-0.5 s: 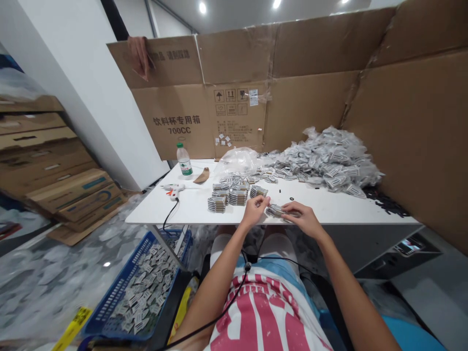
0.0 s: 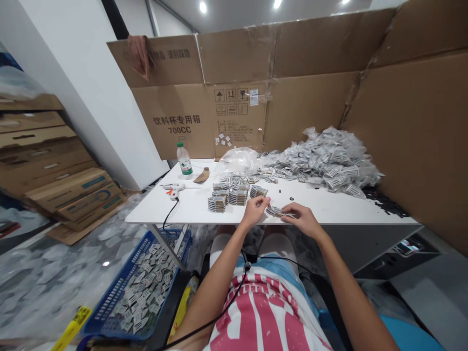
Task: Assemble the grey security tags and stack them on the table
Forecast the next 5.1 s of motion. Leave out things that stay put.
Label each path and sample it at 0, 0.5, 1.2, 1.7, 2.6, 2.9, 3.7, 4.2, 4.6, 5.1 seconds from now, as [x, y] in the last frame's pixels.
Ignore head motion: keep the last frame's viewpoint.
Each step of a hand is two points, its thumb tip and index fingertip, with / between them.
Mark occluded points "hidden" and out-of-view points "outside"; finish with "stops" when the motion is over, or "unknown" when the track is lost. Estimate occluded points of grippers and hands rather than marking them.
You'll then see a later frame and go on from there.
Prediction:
grey security tag: hidden hidden hidden hidden [294, 192] [291, 199] [331, 138] [333, 129] [335, 129] [300, 185]
left hand: [270, 198]/[270, 208] [271, 200]/[270, 209] [273, 202]/[271, 210] [273, 205]/[272, 211] [273, 203]/[277, 198] [276, 203]/[274, 205] [317, 251]/[308, 257] [330, 286]/[322, 288] [335, 295]/[328, 298] [275, 207]/[275, 222]
right hand: [282, 218]/[282, 214] [282, 218]/[282, 208] [285, 196]/[283, 190] unknown

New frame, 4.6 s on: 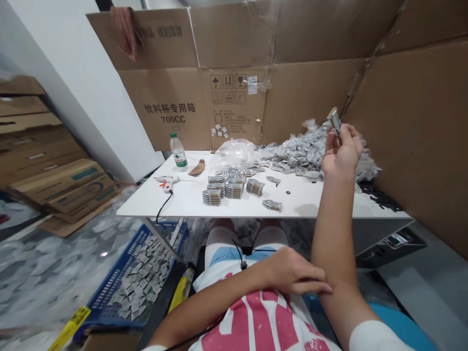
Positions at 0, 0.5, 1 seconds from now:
grey security tag: [335, 121] [297, 179] [271, 204]
left hand: [326, 289]/[320, 291] [270, 202]/[270, 217] [273, 208]/[267, 222]
right hand: [343, 126]/[345, 128] [308, 176]/[312, 176] [279, 205]/[278, 201]

